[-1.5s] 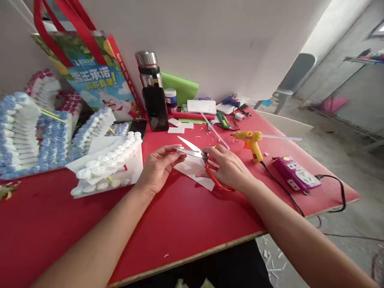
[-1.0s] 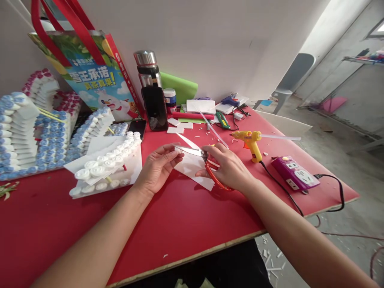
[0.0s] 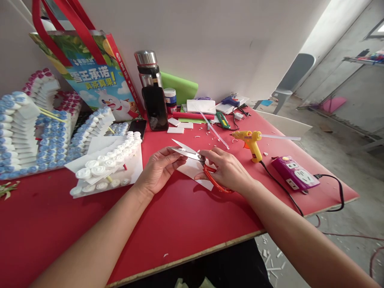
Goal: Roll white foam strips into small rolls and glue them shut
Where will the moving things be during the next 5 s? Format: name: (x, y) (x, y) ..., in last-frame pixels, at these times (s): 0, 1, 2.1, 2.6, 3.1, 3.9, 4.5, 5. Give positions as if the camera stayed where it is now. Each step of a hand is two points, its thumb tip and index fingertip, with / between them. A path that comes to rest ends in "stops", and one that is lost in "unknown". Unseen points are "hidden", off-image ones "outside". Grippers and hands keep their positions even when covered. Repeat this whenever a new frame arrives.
scissors with red and yellow handles: (203, 159) (203, 160) (230, 139) (240, 133) (233, 150) (220, 177) stops
small white foam roll: (182, 150) hidden hidden (232, 151) (215, 149) (183, 145) (191, 149) (186, 147)
left hand: (180, 155)/(180, 152) (180, 154)/(180, 151) (194, 162)/(195, 162) (225, 155)/(230, 151) unknown
right hand: (196, 175)/(200, 158) (197, 174)/(202, 160) (223, 143)/(228, 142) (229, 138)/(233, 137) unknown

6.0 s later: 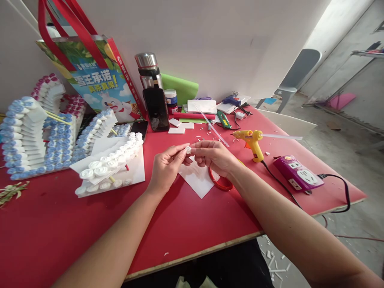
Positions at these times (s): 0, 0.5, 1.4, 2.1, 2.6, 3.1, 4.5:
stack of white foam sheets: (197, 176) (197, 176) (197, 176) (197, 176) (197, 176) (197, 176) (198, 184)
left hand: (188, 152)/(191, 145) (188, 153)/(192, 147) (191, 154)/(195, 149) (191, 157)/(196, 152) (191, 157)/(192, 150) (192, 154)/(195, 149) (163, 154)/(165, 157)
right hand: (192, 151)/(193, 152) (187, 154)/(190, 155) (191, 150)/(193, 154) (190, 153)/(197, 157) (194, 144)/(193, 152) (192, 148)/(198, 156) (189, 173)/(189, 172)

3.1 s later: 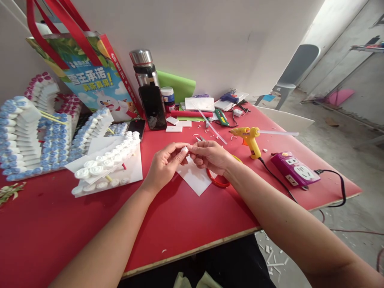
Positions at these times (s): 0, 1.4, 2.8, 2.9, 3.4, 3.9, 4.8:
small white foam roll: (185, 150) hidden (157, 153) (157, 153) (157, 153) (157, 153) hidden
thin white foam sheet: hidden (179, 160) (186, 152) (186, 152) (184, 150) (184, 149) hidden
stack of white foam sheets: (196, 174) (195, 182) (188, 168) (188, 168) (188, 168) (187, 178) (187, 178)
left hand: (188, 151)/(191, 147) (160, 153)/(163, 156) (183, 152)/(177, 140) (183, 151)/(177, 140) (183, 153)/(175, 139) (183, 154)/(176, 137) (181, 153)/(179, 142)
right hand: (188, 146)/(195, 154) (186, 171)/(187, 170) (184, 176)/(190, 160) (185, 176)/(190, 160) (183, 177)/(190, 161) (182, 164)/(190, 161) unknown

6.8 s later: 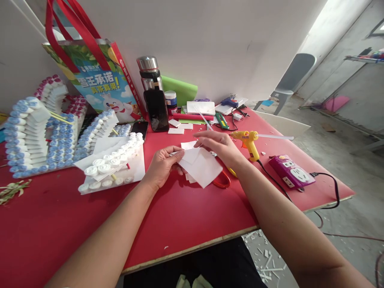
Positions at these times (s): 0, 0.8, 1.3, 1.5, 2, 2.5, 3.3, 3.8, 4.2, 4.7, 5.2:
thin white foam sheet: (200, 165) (202, 168) (202, 169) (201, 166) (201, 159) (202, 158) (204, 164) (199, 153) (204, 149) (203, 166) (216, 170)
left hand: (187, 153)/(186, 155) (190, 154)/(189, 157) (190, 154)/(189, 156) (187, 152)/(187, 153) (181, 151)/(185, 147) (182, 151)/(187, 149) (185, 153)/(189, 152) (179, 151)/(184, 146) (180, 152)/(182, 149) (188, 156)/(189, 154) (191, 157)/(194, 158)
right hand: (201, 142)/(195, 139) (203, 140)/(203, 138) (203, 135)/(201, 135) (192, 151)/(191, 146) (199, 150)/(195, 145) (202, 149)/(198, 149) (197, 157)/(194, 159) (198, 153)/(192, 150) (222, 133)/(214, 134) (188, 161)/(192, 164) (192, 155)/(195, 160)

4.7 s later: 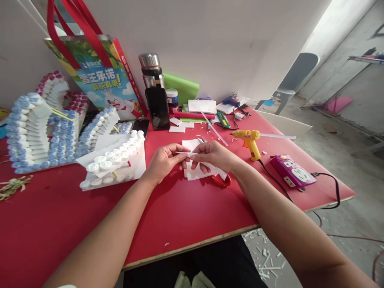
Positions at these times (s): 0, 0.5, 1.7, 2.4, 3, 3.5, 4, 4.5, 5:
thin white foam sheet: (205, 164) (218, 169) (193, 158) (190, 158) (212, 176) (207, 170) stops
left hand: (190, 154)/(190, 152) (192, 155)/(195, 156) (191, 161)/(186, 169) (188, 154)/(187, 162) (190, 153)/(186, 164) (184, 161)/(189, 154) (191, 156)/(195, 150) (190, 150)/(194, 155) (191, 150)/(193, 151)
right hand: (189, 158)/(193, 162) (193, 153)/(196, 158) (196, 160)/(198, 162) (195, 155)/(194, 158) (193, 157)/(195, 162) (191, 155)/(194, 158) (194, 152)/(197, 154) (189, 149)/(195, 154) (190, 148)/(195, 155)

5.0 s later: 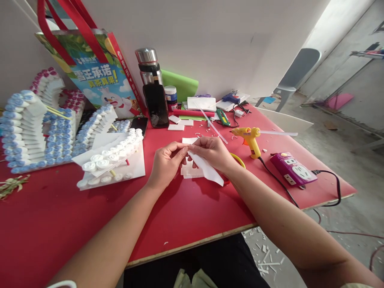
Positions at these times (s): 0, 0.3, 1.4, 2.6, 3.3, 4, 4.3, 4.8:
thin white foam sheet: (206, 168) (205, 168) (206, 166) (210, 173) (211, 171) (213, 172) (213, 172) (192, 150)
right hand: (188, 147)/(194, 153) (188, 146)/(193, 153) (192, 140)/(187, 151) (189, 149)/(194, 151) (190, 150)/(193, 152) (191, 150)/(194, 151) (189, 152)/(195, 150) (195, 150)/(195, 155)

